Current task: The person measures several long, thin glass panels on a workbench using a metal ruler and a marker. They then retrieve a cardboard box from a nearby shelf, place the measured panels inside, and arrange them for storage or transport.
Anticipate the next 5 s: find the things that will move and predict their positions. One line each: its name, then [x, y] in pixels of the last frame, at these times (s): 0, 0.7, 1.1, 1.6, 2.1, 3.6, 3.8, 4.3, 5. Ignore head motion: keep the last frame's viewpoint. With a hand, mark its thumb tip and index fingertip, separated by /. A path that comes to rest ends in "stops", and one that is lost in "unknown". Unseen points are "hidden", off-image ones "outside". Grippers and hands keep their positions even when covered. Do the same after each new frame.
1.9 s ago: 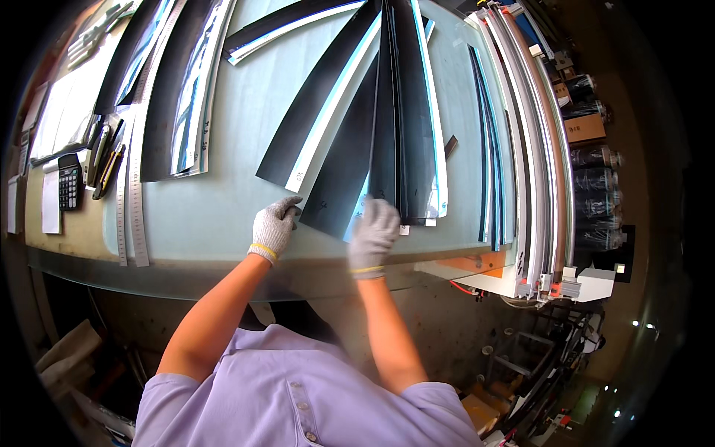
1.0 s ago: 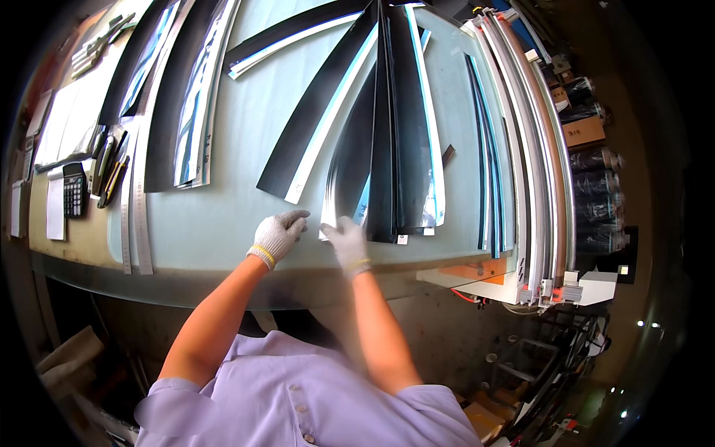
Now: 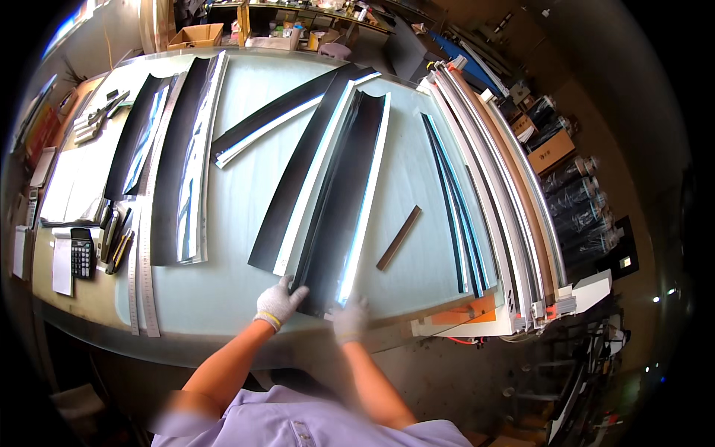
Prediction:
stack of long dark panels: [349, 196] [350, 207] [346, 206] [332, 213] stops
short steel ruler: [133, 268] [133, 268] [134, 265] [132, 292] [304, 294] [358, 307] stops
left hand: [305, 290]/[289, 277] [263, 295]/[256, 293] [141, 315]/[131, 314] [146, 359]/[139, 354] [211, 339]/[207, 341] [284, 306]/[280, 279] stops
right hand: [336, 302]/[352, 295] [338, 294]/[334, 292] [334, 290]/[334, 289] [304, 303]/[304, 308] [303, 318]/[294, 289] [362, 320]/[363, 303] stops

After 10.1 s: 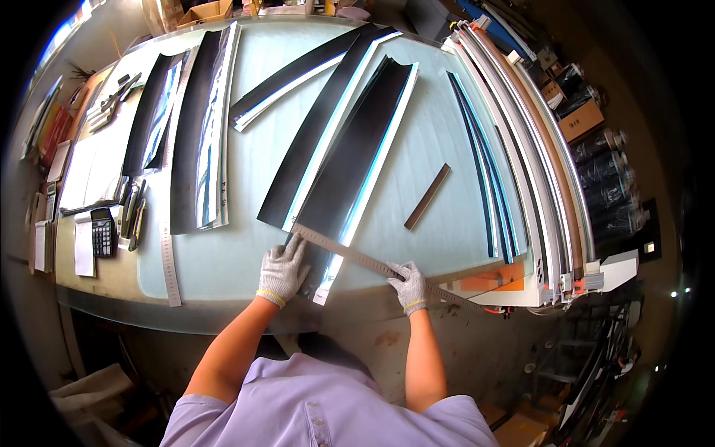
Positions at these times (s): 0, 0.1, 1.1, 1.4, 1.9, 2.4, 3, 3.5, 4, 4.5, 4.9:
short steel ruler: [385, 269] [388, 270] [356, 253] [357, 239] [425, 246] [422, 240] stops
long steel ruler: [166, 170] [166, 170] [166, 170] [165, 176] [165, 193] [232, 156] [269, 252] [338, 148] [343, 154] [326, 189] [323, 193]
left hand: [305, 267]/[302, 240] [306, 267]/[303, 241] [260, 273]/[248, 254] [180, 286]/[160, 287] [191, 335]/[188, 336] [238, 303]/[233, 302] [98, 276]/[94, 263] [272, 282]/[256, 265] [302, 266]/[289, 238] [281, 309]/[265, 282] [283, 308]/[264, 278]
right hand: [389, 282]/[390, 263] [389, 282]/[391, 263] [359, 260]/[350, 245] [367, 250]/[367, 232] [424, 249]/[436, 234] [203, 189]/[216, 165] [314, 239]/[293, 217] [328, 218]/[338, 201] [329, 225]/[337, 209] stops

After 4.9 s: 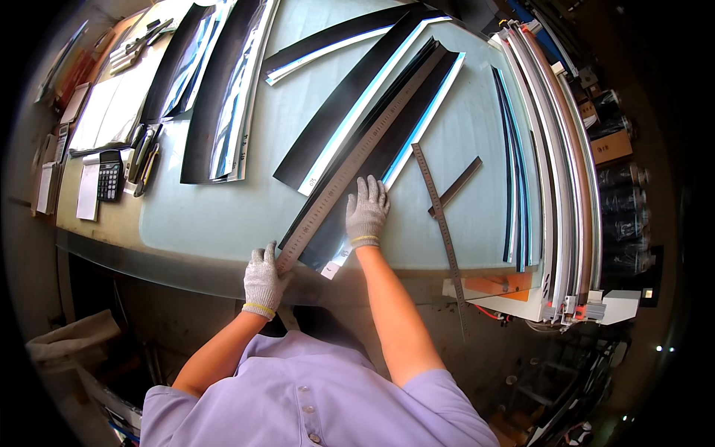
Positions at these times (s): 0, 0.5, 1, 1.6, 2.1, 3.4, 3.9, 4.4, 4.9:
stack of long dark panels: [374, 154] [374, 154] [374, 154] [374, 154] [374, 154] [393, 146] [395, 150] [389, 142] [396, 142]
long steel ruler: [350, 162] [350, 161] [351, 161] [351, 161] [321, 124] [278, 119] stops
left hand: [288, 276]/[273, 241] [289, 276]/[272, 238] [289, 275]/[273, 238] [286, 272]/[274, 233] [243, 236]/[228, 228] [315, 264]/[317, 248] [316, 262]/[319, 247] [263, 226]/[266, 220] [147, 165]/[148, 167]

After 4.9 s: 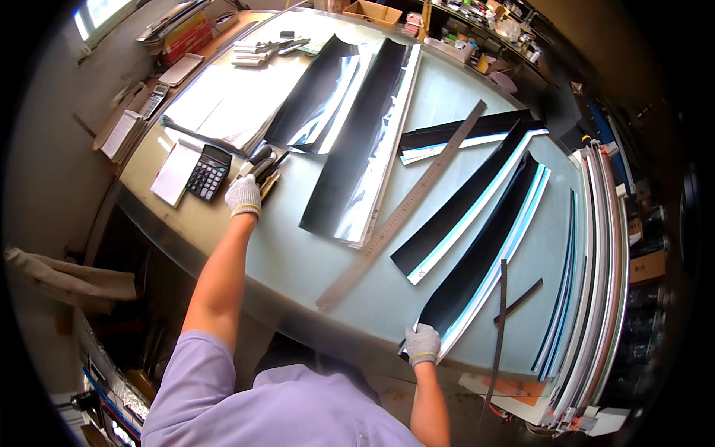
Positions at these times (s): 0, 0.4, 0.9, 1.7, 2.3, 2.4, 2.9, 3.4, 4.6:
black marker pen: [269, 170] [265, 154] [449, 339] [448, 325] [457, 327] [455, 334] [414, 342] [305, 332] [225, 215]
left hand: [253, 181]/[251, 183] [261, 176]/[256, 173] [413, 346]/[407, 339] [400, 339]/[403, 330] [405, 338]/[407, 330] [406, 337]/[407, 329] [388, 349]/[387, 340] [295, 334]/[299, 331] [406, 321]/[393, 303]
right hand: [407, 326]/[412, 332] [415, 324]/[410, 328] [439, 335]/[438, 333] [439, 310]/[442, 307] [449, 315]/[446, 315] [451, 324]/[448, 323] [407, 339]/[406, 336] [320, 319]/[312, 323] [423, 331]/[423, 330]

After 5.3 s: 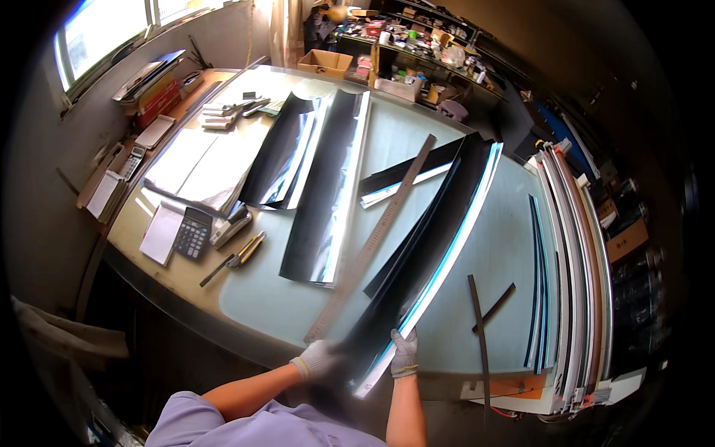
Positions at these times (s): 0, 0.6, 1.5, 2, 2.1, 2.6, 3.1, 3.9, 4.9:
stack of long dark panels: [430, 263] [207, 148] [279, 163] [277, 184] [277, 184] hidden hidden hidden hidden
stack of short dark panels: [284, 152] [288, 150] [416, 284] [387, 293] [387, 293] hidden hidden hidden hidden
left hand: [344, 357]/[346, 344] [173, 274]/[180, 257] [255, 220]/[255, 214] [185, 345]/[187, 342] [179, 359]/[182, 358] [164, 365]/[167, 367] [125, 267]/[115, 263] [131, 258]/[122, 258] [128, 260]/[119, 262]
right hand: [393, 330]/[404, 316] [290, 199]/[294, 209] [433, 368]/[441, 369] [312, 320]/[312, 302] [248, 338]/[239, 325] [225, 317]/[224, 312] [249, 256]/[253, 254] [248, 227]/[254, 226] [235, 248]/[229, 246]

